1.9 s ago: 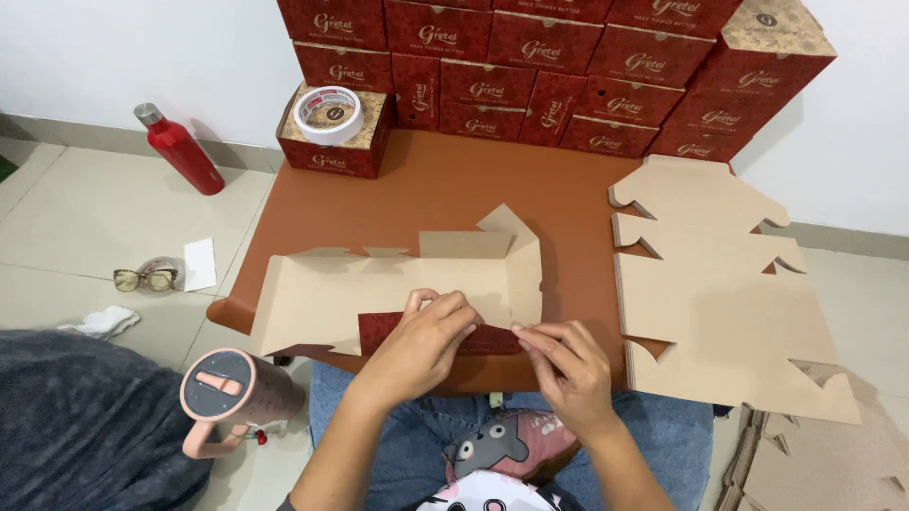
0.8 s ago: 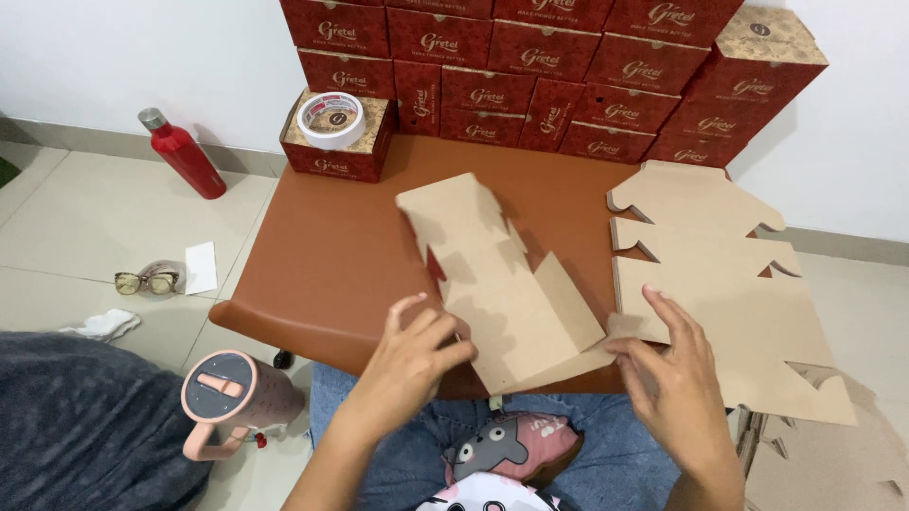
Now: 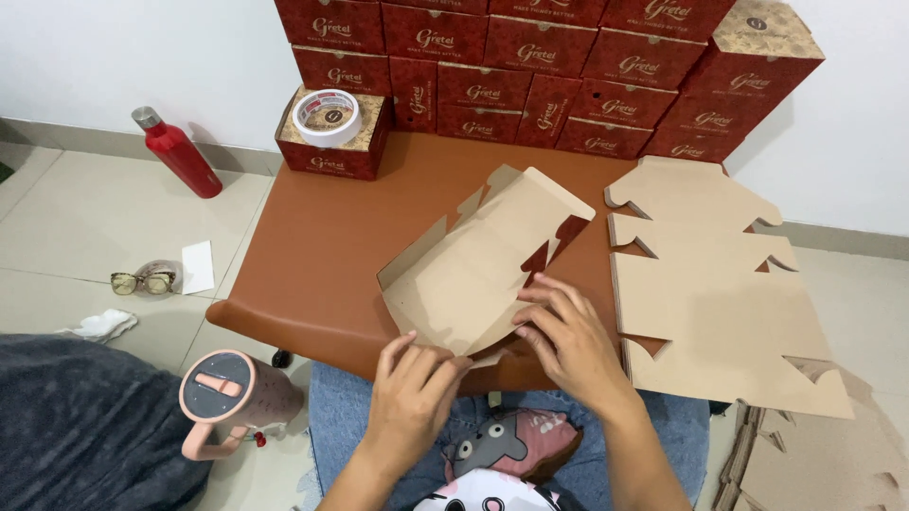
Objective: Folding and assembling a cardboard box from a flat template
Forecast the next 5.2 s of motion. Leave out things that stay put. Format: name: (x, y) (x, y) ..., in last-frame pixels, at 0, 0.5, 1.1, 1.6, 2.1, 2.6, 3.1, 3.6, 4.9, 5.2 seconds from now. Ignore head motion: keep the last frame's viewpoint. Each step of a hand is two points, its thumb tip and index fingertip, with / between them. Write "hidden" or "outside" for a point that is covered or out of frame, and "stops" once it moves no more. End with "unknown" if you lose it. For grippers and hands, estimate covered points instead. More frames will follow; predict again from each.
left hand: (461, 372)/(464, 362) (433, 362)/(438, 346) (422, 358)/(419, 353) (421, 357)/(417, 352) (439, 349)/(446, 325) (442, 340)/(448, 316) (442, 340)/(447, 316) (446, 339)/(452, 318) (459, 352)/(489, 326) (472, 318)/(479, 297)
right hand: (519, 332)/(519, 325) (495, 332)/(497, 331) (479, 320)/(478, 318) (479, 332)/(488, 333) (476, 331)/(479, 327) (542, 305)/(557, 265) (526, 321)/(520, 307) (502, 324)/(495, 316) (575, 335)/(549, 316) (519, 347)/(524, 343)

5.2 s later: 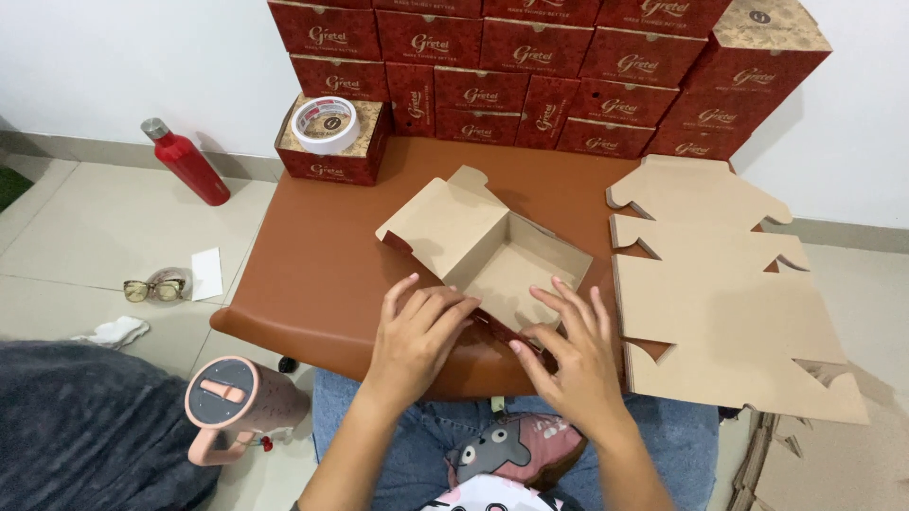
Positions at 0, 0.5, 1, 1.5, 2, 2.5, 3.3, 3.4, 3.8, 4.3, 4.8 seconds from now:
red and tan cardboard box: (486, 258) (481, 260) (480, 259) (481, 256) (490, 265) (493, 254) (499, 286) (499, 285) (496, 284) (491, 277) (491, 277)
left hand: (468, 318)/(474, 297) (466, 313)/(471, 308) (470, 316)/(476, 310) (447, 315)/(462, 302) (388, 207)/(399, 215) (445, 209)/(428, 167) (425, 308)/(451, 256) (426, 311)/(449, 253) (451, 308)/(465, 269) (454, 318)/(468, 288) (452, 323)/(462, 296)
right hand: (516, 346)/(522, 342) (511, 348)/(517, 349) (508, 348)/(516, 351) (547, 332)/(550, 304) (577, 203)/(566, 207) (551, 198)/(550, 180) (560, 308)/(545, 255) (557, 312)/(544, 256) (552, 306)/(539, 275) (544, 319)/(528, 292) (537, 333)/(529, 297)

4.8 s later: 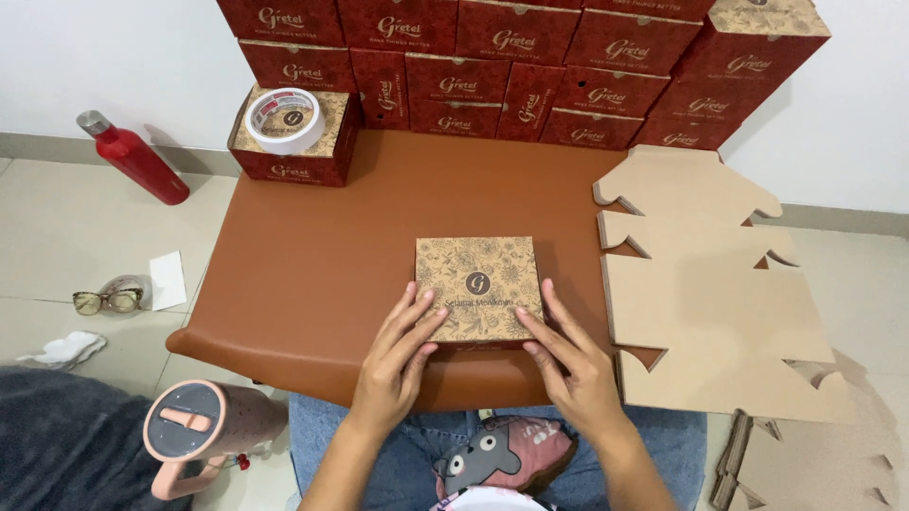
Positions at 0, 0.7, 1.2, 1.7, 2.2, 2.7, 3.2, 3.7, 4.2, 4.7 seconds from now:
red and tan cardboard box: (477, 291) (505, 279) (902, 119) outside outside outside outside outside (834, 13) (834, 13)
left hand: (436, 343)/(446, 313) (442, 336)/(451, 301) (715, 196)/(743, 128) (771, 31)/outside (721, 2)/outside (692, 41)/outside (694, 24)/outside (713, 41)/outside (548, 301)/(542, 256) (529, 329)/(528, 286)
right hand: (528, 348)/(519, 312) (534, 337)/(533, 299) (819, 214)/(845, 159) (886, 19)/outside (830, 14)/outside (832, 13)/outside (823, 30)/outside (836, 47)/outside (591, 334)/(596, 287) (540, 378)/(540, 327)

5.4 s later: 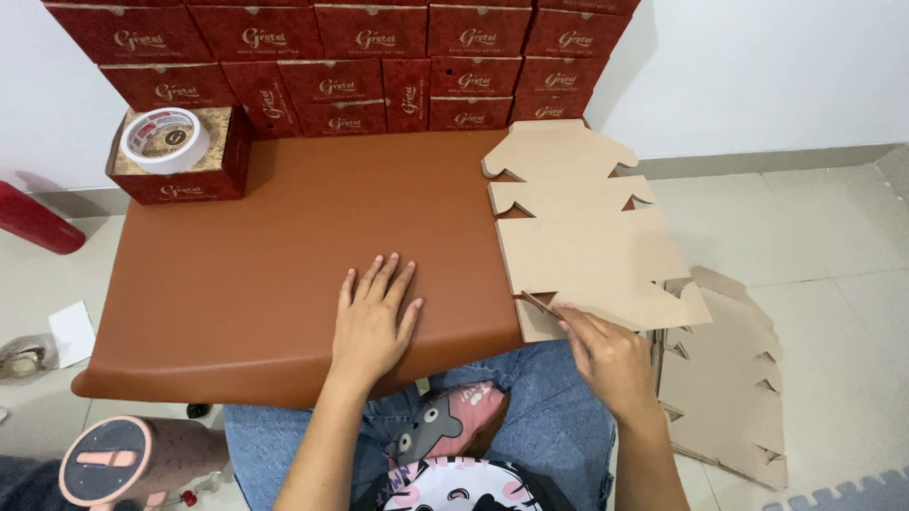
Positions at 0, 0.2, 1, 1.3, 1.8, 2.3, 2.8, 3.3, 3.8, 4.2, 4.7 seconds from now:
flat die-cut cardboard box template: (585, 234) (580, 232) (553, 204) (425, 268) (366, 260) (375, 244) (379, 246) (379, 248) (371, 279) (372, 265) (376, 267)
left hand: (419, 303)/(413, 267) (417, 301)/(403, 263) (386, 299)/(360, 248) (348, 397)/(285, 316) (336, 409)/(323, 350) (307, 323)/(298, 310) (293, 329)/(315, 300) (339, 383)/(315, 297) (268, 361)/(273, 353) (282, 287)/(260, 292) (264, 292)/(270, 265)
right hand: (566, 324)/(559, 317) (567, 339)/(563, 322) (552, 264)/(545, 259) (352, 373)/(341, 356) (414, 370)/(395, 320) (422, 293)/(414, 268) (345, 367)/(367, 303) (380, 362)/(388, 289) (463, 337)/(452, 323) (426, 269)/(436, 223) (294, 339)/(304, 275)

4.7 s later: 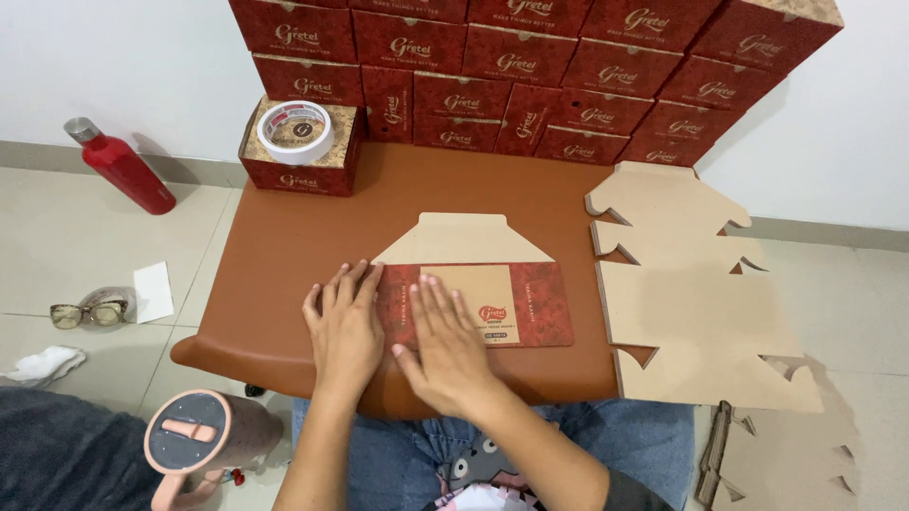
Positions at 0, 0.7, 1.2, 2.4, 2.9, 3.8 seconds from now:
flat die-cut cardboard box template: (466, 288) (465, 293) (468, 313) (454, 299) (450, 299) (443, 295)
left hand: (374, 298)/(382, 272) (413, 304)/(387, 234) (359, 325)/(382, 306) (385, 298)/(381, 283) (373, 292)/(369, 265) (372, 262)/(371, 258)
right hand: (395, 349)/(413, 288) (515, 293)/(539, 241) (576, 314)/(549, 305) (413, 348)/(440, 293) (462, 343)/(483, 294) (448, 408)/(444, 332)

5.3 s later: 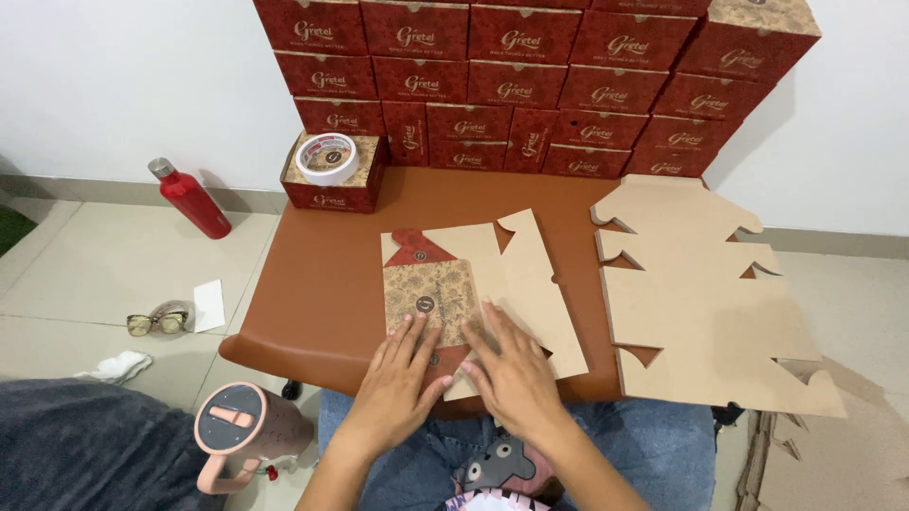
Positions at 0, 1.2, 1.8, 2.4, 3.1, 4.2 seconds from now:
flat die-cut cardboard box template: (476, 302) (473, 302) (470, 309) (473, 307) (435, 312) (430, 299)
left hand: (449, 377)/(436, 326) (453, 400)/(424, 327) (431, 384)/(404, 345) (460, 321)/(436, 270) (475, 374)/(484, 336) (460, 331)/(458, 296)
right hand: (465, 365)/(463, 322) (470, 388)/(473, 331) (551, 389)/(528, 349) (554, 386)/(530, 350) (548, 342)/(553, 305) (526, 390)/(524, 345)

